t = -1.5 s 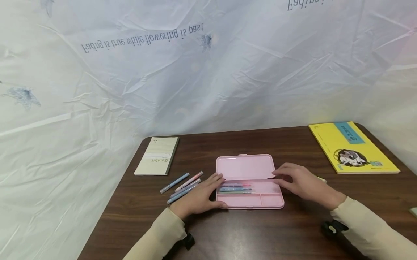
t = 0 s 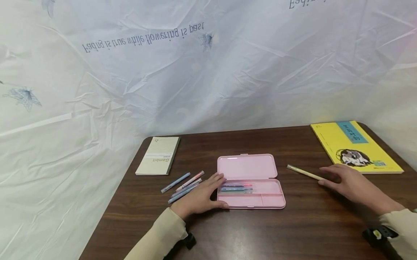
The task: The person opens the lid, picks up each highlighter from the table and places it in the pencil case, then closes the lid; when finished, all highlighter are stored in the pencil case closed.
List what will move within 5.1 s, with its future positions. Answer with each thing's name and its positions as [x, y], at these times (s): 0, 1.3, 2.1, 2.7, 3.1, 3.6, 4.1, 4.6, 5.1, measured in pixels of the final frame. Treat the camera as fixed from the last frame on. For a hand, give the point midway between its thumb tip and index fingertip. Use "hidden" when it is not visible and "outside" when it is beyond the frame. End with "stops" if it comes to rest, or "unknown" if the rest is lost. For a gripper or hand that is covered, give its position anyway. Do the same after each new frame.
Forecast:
yellow highlighter: [306, 173] [306, 173] [304, 171] [283, 171] [261, 175] [243, 185] [238, 191] stops
right hand: [322, 178] [323, 182] [320, 179] [299, 176] [275, 180] [260, 189] [253, 194] [251, 195] [252, 192]

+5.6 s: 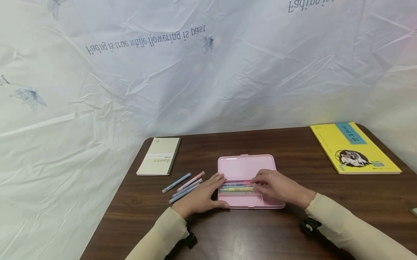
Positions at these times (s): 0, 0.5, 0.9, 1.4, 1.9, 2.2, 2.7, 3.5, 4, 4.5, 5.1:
right hand: [254, 188] [266, 185] [274, 189] stops

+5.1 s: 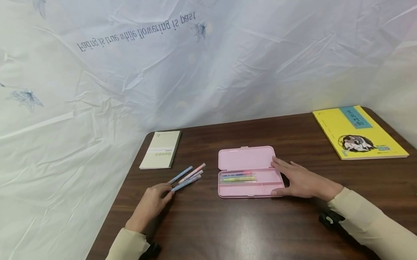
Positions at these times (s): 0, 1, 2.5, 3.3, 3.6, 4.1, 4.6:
blue highlighter: [186, 183] [195, 170] [236, 175] stops
left hand: [173, 193] [181, 182] [226, 178] [226, 178] [226, 178] [217, 174] [183, 169]

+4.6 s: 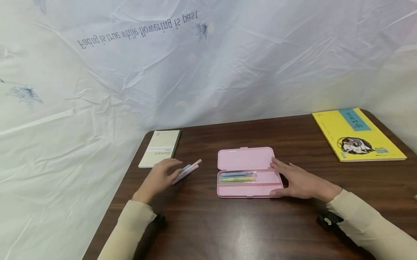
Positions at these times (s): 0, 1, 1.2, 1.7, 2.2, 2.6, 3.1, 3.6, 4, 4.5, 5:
blue highlighter: [177, 174] [177, 174] [177, 174] [177, 173] [177, 172] [186, 162] [219, 158] [239, 174] [242, 182] [243, 185] [244, 186]
left hand: [183, 168] [169, 179] [169, 179] [170, 181] [169, 180] [178, 170] [209, 165] [228, 178] [231, 186] [233, 190] [233, 191]

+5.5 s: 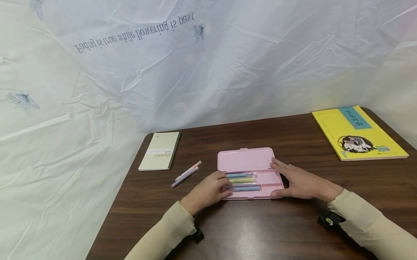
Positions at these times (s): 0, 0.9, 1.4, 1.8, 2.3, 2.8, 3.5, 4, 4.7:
purple highlighter: [185, 178] [185, 178] [185, 178] [185, 178] [185, 177] [186, 175] [208, 164] [231, 171] [238, 185]
left hand: [234, 192] [183, 174] [173, 183] [175, 185] [176, 187] [175, 185] [195, 171] [218, 177] [227, 189]

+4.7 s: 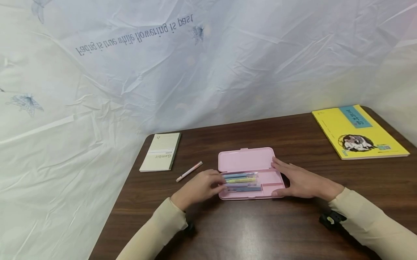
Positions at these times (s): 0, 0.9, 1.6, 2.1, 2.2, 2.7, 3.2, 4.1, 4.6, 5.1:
purple highlighter: [239, 185] [241, 190] [241, 192] stops
left hand: [228, 190] [229, 195] [229, 195] [228, 195] [227, 193] [192, 174] [175, 180] [182, 181] stops

